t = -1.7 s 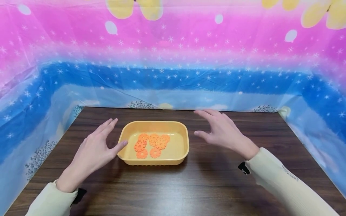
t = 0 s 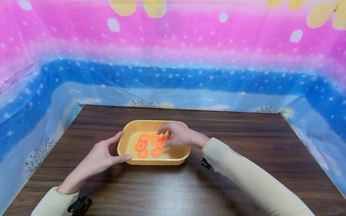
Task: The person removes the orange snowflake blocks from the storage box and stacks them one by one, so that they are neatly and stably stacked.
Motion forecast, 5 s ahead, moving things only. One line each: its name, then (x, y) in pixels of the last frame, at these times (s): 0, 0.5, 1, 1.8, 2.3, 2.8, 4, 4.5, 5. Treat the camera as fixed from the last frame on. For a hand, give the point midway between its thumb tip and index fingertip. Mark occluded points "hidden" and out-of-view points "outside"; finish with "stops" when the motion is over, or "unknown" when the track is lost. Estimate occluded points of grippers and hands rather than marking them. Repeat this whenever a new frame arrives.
orange snowflake block: (162, 143) (162, 143) (161, 143) (161, 143) (161, 143) (161, 143) (162, 140) (167, 135) (182, 129)
right hand: (158, 139) (159, 141) (159, 142) (159, 143) (159, 143) (159, 143) (159, 140) (164, 135) (177, 129)

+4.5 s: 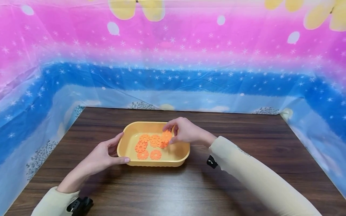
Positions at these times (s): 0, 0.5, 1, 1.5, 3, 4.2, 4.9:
orange snowflake block: (167, 136) (181, 130) (194, 129) (207, 132) (216, 140) stops
right hand: (164, 136) (177, 130) (190, 129) (202, 131) (211, 139) (212, 138) (212, 135)

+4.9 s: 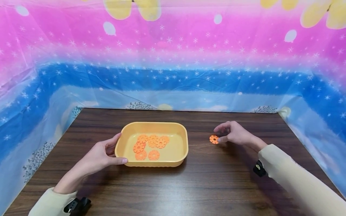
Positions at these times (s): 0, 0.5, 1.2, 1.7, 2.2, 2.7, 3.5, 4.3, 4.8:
right hand: (210, 134) (196, 132) (171, 131) (156, 140) (153, 146) (153, 151) stops

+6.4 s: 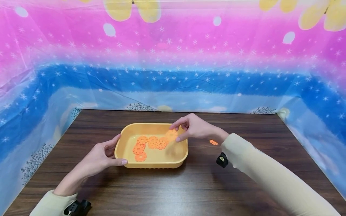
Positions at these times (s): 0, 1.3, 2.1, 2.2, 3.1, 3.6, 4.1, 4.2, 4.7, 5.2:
orange snowflake block: (171, 135) (202, 134) (213, 137) (214, 137) (215, 139) stops
right hand: (170, 134) (200, 133) (209, 135) (210, 135) (212, 138) stops

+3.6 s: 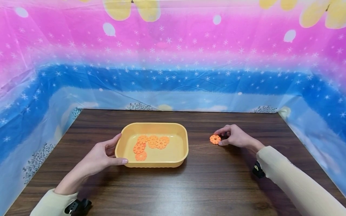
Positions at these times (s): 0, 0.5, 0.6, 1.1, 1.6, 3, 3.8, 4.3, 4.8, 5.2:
right hand: (211, 137) (211, 137) (211, 138) (211, 138) (211, 138) (180, 132) (161, 136) (155, 139) (157, 143) (158, 143)

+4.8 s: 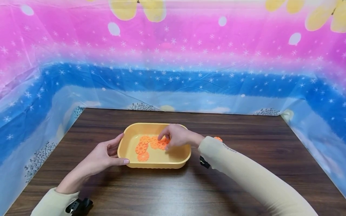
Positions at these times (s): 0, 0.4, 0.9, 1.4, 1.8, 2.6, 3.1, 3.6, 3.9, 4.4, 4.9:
orange snowflake block: (163, 145) (163, 145) (158, 150) (158, 150) (158, 150) (158, 151) (158, 152) (156, 151) (153, 149) (153, 146) (159, 143)
right hand: (160, 144) (160, 144) (154, 149) (156, 148) (157, 148) (157, 149) (156, 150) (155, 150) (153, 148) (152, 145) (158, 142)

